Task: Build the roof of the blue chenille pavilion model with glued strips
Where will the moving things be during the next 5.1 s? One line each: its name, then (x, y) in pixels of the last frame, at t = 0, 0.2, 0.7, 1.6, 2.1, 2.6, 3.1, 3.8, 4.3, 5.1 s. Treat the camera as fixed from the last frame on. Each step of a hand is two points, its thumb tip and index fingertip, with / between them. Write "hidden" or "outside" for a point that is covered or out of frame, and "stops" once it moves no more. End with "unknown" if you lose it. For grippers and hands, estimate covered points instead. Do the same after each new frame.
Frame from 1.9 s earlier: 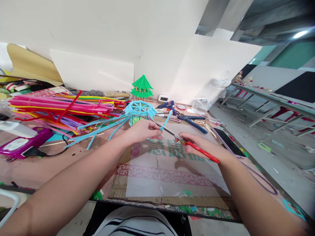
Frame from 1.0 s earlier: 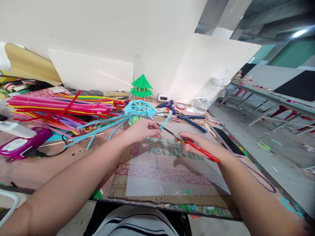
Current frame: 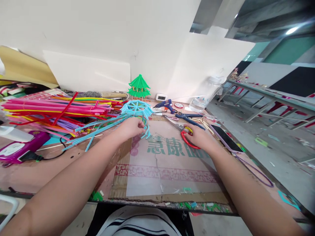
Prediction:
red and yellow handled scissors: (183, 130) (182, 131) (189, 132) stops
light blue chenille strip: (146, 126) (145, 125) (145, 125) (160, 130) (163, 131) (164, 129) (164, 124) (163, 121) (163, 122) (157, 120)
left hand: (144, 131)/(143, 132) (142, 131)/(143, 133) (145, 127)/(144, 130) (162, 130)/(160, 131) (161, 131)/(162, 133) (162, 132)/(163, 135) (168, 131)/(164, 133) (164, 126)/(163, 127) (164, 127)/(163, 126) (163, 123)/(158, 126)
right hand: (185, 134)/(184, 126) (184, 131)/(184, 124) (155, 129)/(152, 131) (162, 129)/(160, 129) (165, 123)/(166, 130) (167, 123)/(168, 126) (172, 119)/(171, 120) (158, 130)/(155, 131) (160, 129)/(157, 132) (161, 130)/(160, 135)

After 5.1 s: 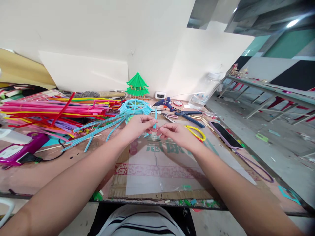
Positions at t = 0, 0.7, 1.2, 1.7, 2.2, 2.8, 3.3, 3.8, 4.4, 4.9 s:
red and yellow handled scissors: (187, 128) (181, 129) (180, 128) (183, 130) (181, 133) (179, 136) (179, 136) (180, 136) (189, 128) (182, 128)
light blue chenille strip: (156, 119) (156, 117) (158, 116) (156, 116) (156, 115) (160, 119) (161, 119) (161, 119) (147, 124) (145, 126)
left hand: (161, 121)/(157, 124) (160, 122)/(156, 124) (159, 123)/(157, 122) (158, 122)/(156, 122) (157, 121)/(155, 121) (158, 126)/(159, 127) (159, 127)/(159, 127) (159, 127)/(159, 127) (148, 129)/(147, 129) (144, 128)/(147, 128)
right hand: (160, 128)/(158, 133) (188, 133)/(183, 127) (186, 134)/(181, 124) (178, 133)/(175, 126) unknown

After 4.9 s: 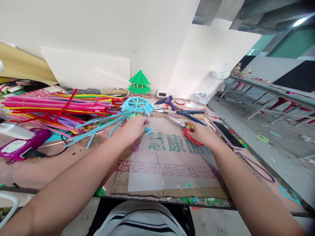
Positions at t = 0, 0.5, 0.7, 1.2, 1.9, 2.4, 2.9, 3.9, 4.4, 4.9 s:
light blue chenille strip: (147, 124) (153, 126) (156, 127) (165, 130) (165, 132) (164, 129) (164, 130) (164, 132) (163, 131) (170, 131)
left hand: (146, 126)/(149, 126) (147, 128)/(146, 131) (149, 123)/(149, 124) (166, 129)/(164, 134) (167, 128)/(165, 129) (169, 134)/(168, 127) (167, 136)/(169, 128) (165, 138)/(171, 127) (165, 137)/(169, 127) (139, 128)/(138, 130)
right hand: (186, 130)/(185, 123) (186, 130)/(185, 124) (186, 125)/(185, 121) (166, 127)/(165, 127) (168, 127)/(168, 129) (165, 129)/(166, 131) (165, 129)/(165, 132) (165, 128)/(165, 132) (163, 131)/(163, 131) (168, 126)/(170, 128)

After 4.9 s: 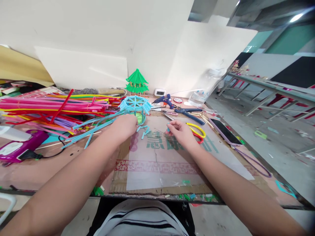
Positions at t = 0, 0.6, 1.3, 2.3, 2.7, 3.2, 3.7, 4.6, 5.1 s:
blue chenille pavilion model: (135, 108) (135, 108) (134, 109) (152, 111) (151, 111) (151, 111) (147, 116) (148, 114) (148, 112)
dark blue hot glue gun: (164, 99) (164, 99) (164, 99) (164, 99) (164, 99) (164, 99) (164, 99) (191, 86) (185, 102)
bunch of short blue chenille pieces: (145, 131) (155, 132) stops
left hand: (137, 127)/(136, 129) (151, 129)/(153, 130) (127, 120)/(121, 122) (147, 118)/(143, 121) (145, 117)/(141, 121) (145, 117)/(141, 123) (143, 119)/(142, 119) unknown
right hand: (165, 125)/(168, 126) (171, 128)/(171, 129) (163, 128)/(163, 131) (159, 118)/(158, 122) (159, 118)/(157, 120) (166, 122)/(166, 125) (175, 107)/(177, 101) (182, 95)/(181, 95) (178, 105)/(177, 114)

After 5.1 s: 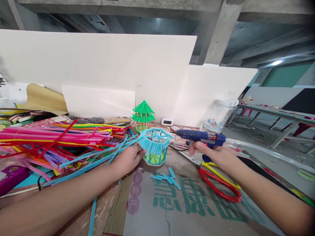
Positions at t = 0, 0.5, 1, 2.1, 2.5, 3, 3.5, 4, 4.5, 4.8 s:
dark blue hot glue gun: (202, 138) (196, 147) (195, 148) stops
right hand: (193, 141)/(192, 152) (188, 152)/(194, 164) (187, 154)/(194, 165) (185, 154)/(180, 148) (185, 154)/(179, 145) (185, 154)/(179, 145) (185, 154)/(179, 147) (185, 154)/(178, 145) (185, 153)/(181, 148) (185, 153)/(179, 144)

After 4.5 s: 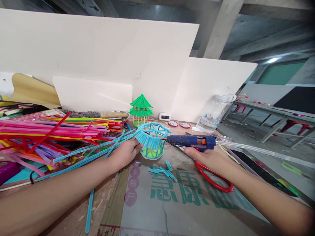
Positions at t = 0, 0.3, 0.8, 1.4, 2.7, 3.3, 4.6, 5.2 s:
right hand: (183, 146)/(179, 142) (183, 147)/(177, 138) (183, 149)/(176, 141) (183, 147)/(177, 137) (183, 147)/(178, 138) (183, 148)/(177, 139) (183, 147)/(179, 142) (186, 149)/(185, 155)

